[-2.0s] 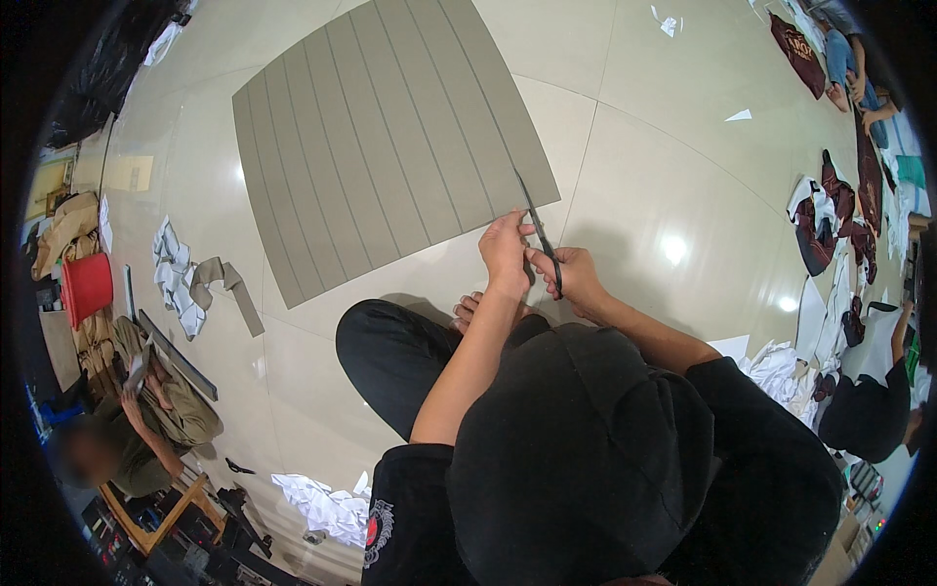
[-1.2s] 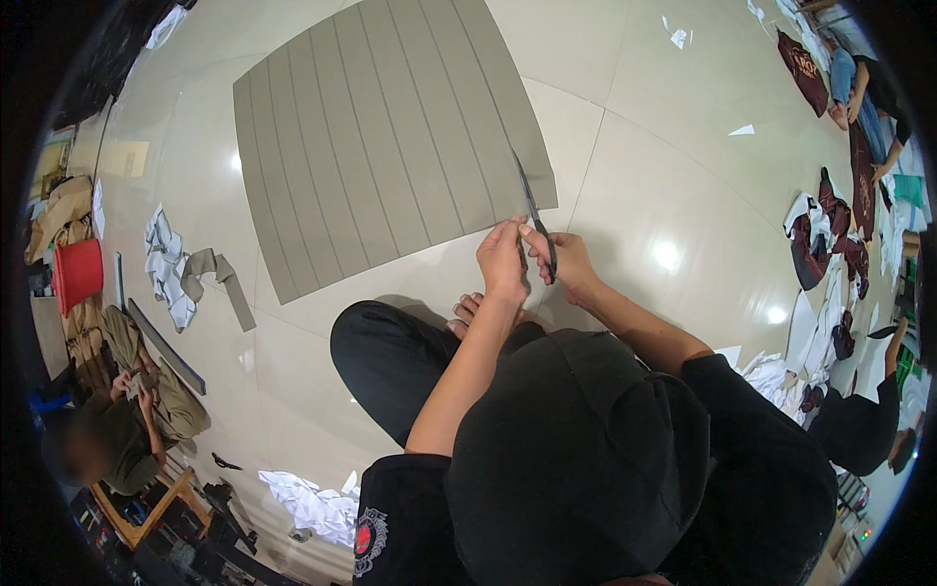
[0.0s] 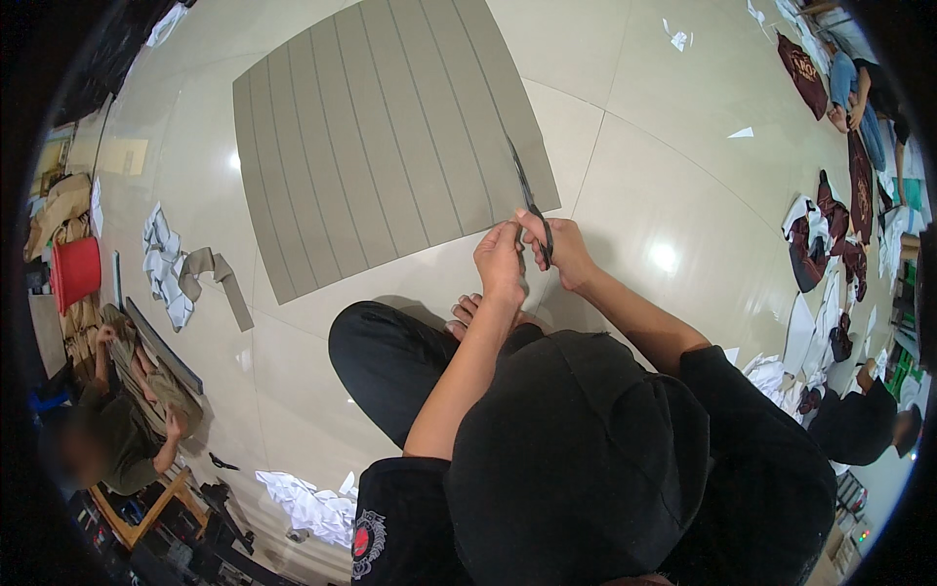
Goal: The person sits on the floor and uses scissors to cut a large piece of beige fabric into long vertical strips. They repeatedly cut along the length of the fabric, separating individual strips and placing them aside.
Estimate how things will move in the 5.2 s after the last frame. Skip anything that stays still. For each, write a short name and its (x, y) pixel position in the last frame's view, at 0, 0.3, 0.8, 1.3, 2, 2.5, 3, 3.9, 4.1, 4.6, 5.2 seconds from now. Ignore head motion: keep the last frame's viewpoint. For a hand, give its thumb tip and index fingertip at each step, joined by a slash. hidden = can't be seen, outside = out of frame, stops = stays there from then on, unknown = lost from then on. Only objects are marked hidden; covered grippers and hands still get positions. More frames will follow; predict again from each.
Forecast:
black scissors: (529, 198) (527, 191) (527, 192) (523, 182) (522, 178) (520, 167) (516, 161) (512, 147) (512, 147) (512, 147) (507, 132)
right hand: (523, 213)/(533, 242) (521, 208)/(528, 235) (518, 209)/(530, 235) (518, 199)/(526, 226) (515, 195)/(524, 220) (511, 182)/(525, 210) (508, 174)/(525, 202) (503, 159)/(524, 186) (502, 159)/(524, 184) (502, 159)/(521, 186) (495, 143)/(517, 166)

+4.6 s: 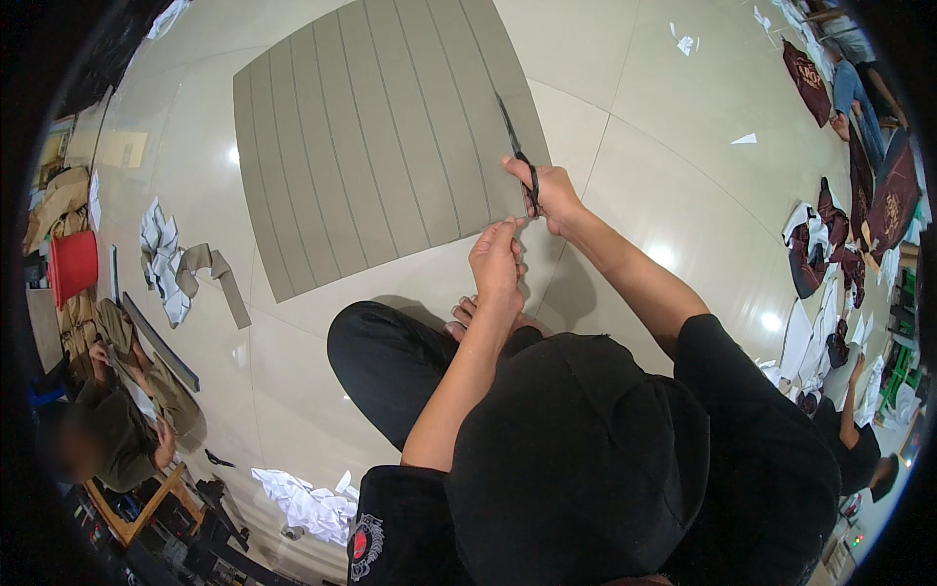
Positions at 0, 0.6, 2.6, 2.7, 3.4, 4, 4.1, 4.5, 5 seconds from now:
black scissors: (517, 148) (511, 133) (504, 111) (504, 111) (503, 103) (503, 103) (502, 104) (503, 107) (501, 92)
right hand: (506, 160)/(524, 188) (500, 144)/(521, 168) (489, 120)/(511, 141) (488, 118)/(511, 139) (489, 112)/(508, 132) (487, 114)/(510, 132) (487, 116)/(511, 133) (487, 117)/(515, 133) (486, 101)/(502, 120)

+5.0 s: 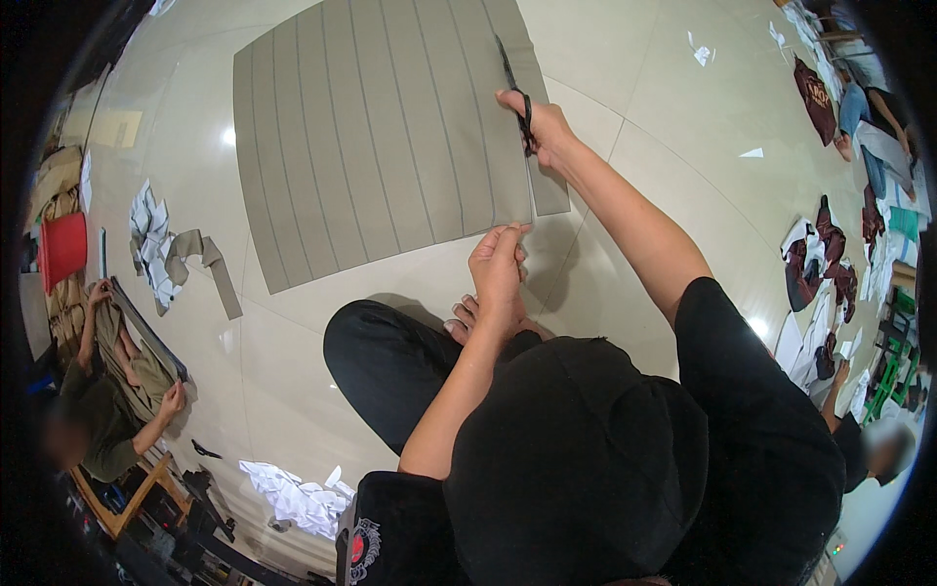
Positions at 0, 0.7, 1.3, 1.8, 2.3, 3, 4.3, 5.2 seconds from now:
black scissors: (515, 88) (513, 89) (512, 78) (510, 72) (510, 74) (507, 58) (505, 47) (502, 48)
right hand: (499, 96)/(514, 117) (495, 96)/(519, 116) (496, 88)/(512, 107) (492, 79)/(514, 96) (491, 82)/(514, 97) (490, 65)/(505, 80) (487, 53)/(502, 68) (483, 54)/(497, 66)

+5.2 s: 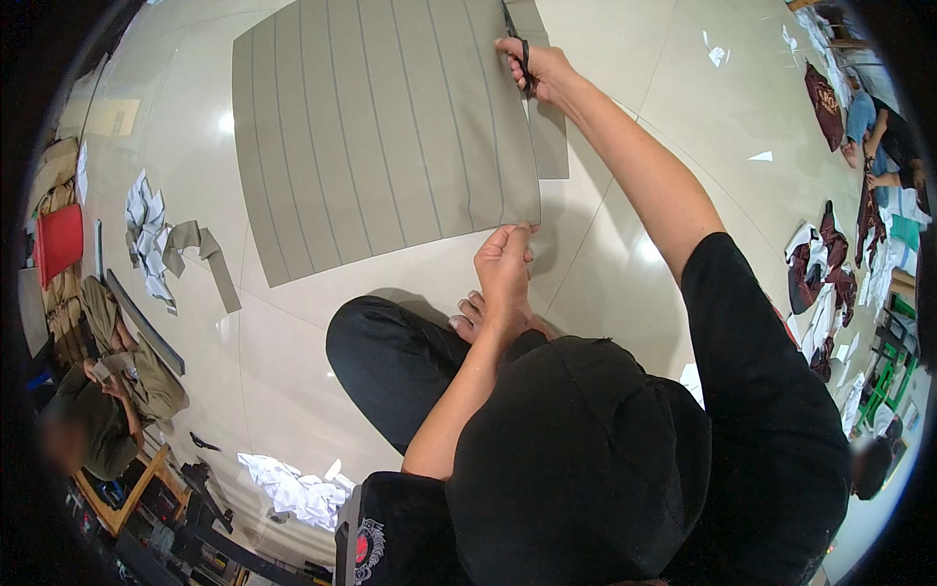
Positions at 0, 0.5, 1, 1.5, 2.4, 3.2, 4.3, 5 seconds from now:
black scissors: (517, 38) (515, 29) (515, 28) (517, 23) (514, 19) (511, 16) (515, 15) (519, 12)
right hand: (496, 43)/(511, 56) (495, 33)/(506, 46) (493, 33)/(506, 45) (494, 22)/(506, 36) (491, 21)/(504, 32) (488, 16)/(499, 27) (489, 11)/(500, 22) outside/(500, 9)

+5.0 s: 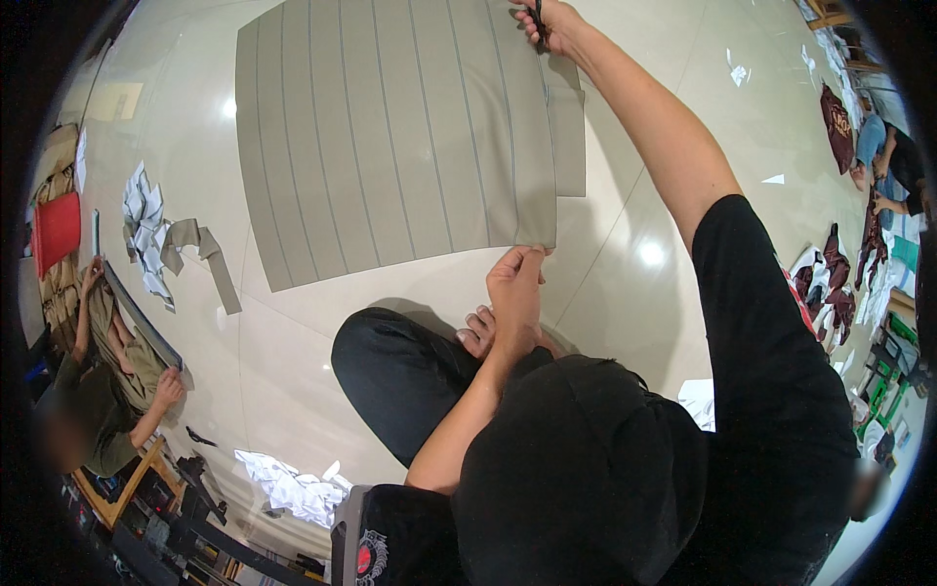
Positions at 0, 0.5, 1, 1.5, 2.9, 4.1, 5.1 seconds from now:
right hand: outside/(519, 11) outside/(516, 10) outside/(518, 2) outside/(519, 4) outside outside outside

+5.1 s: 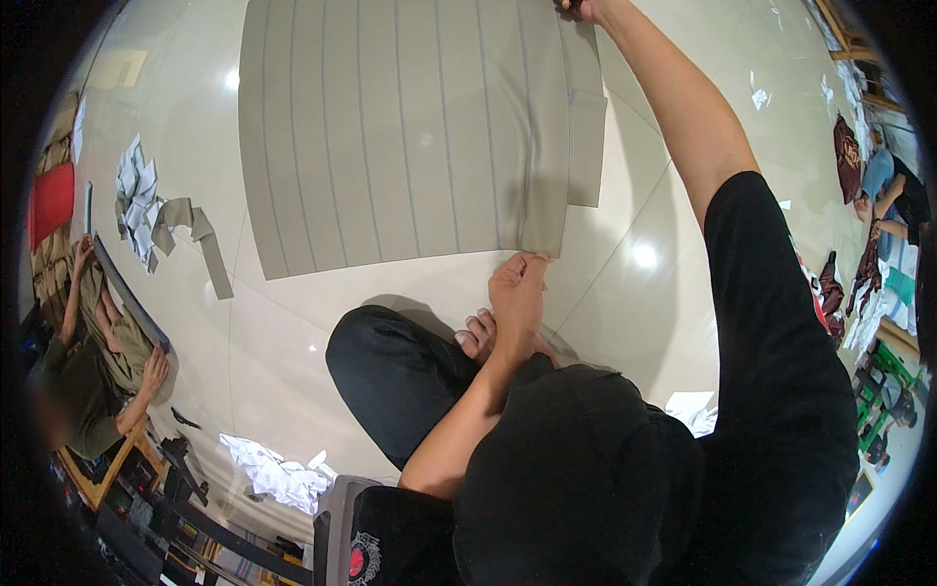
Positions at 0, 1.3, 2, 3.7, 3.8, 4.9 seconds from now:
black scissors: (572, 7) (726, 258) (672, 254) (578, 276) (578, 278) (573, 295)
large striped beige fabric sheet: (404, 116) (370, 120) (383, 108) (423, 127) stops
beige fabric strip: (584, 67) (241, 228) (79, 417) hidden hidden hidden
left hand: (542, 256)/(552, 265) (180, 233)/(184, 229) (527, 199)/(492, 144) (467, 228)/(475, 239) (468, 226)/(477, 239) (535, 228)/(537, 241)
right hand: outside (474, 330)/(470, 315) (550, 294)/(552, 285) (574, 322)/(578, 326) (574, 323)/(578, 327) (575, 327)/(566, 343)

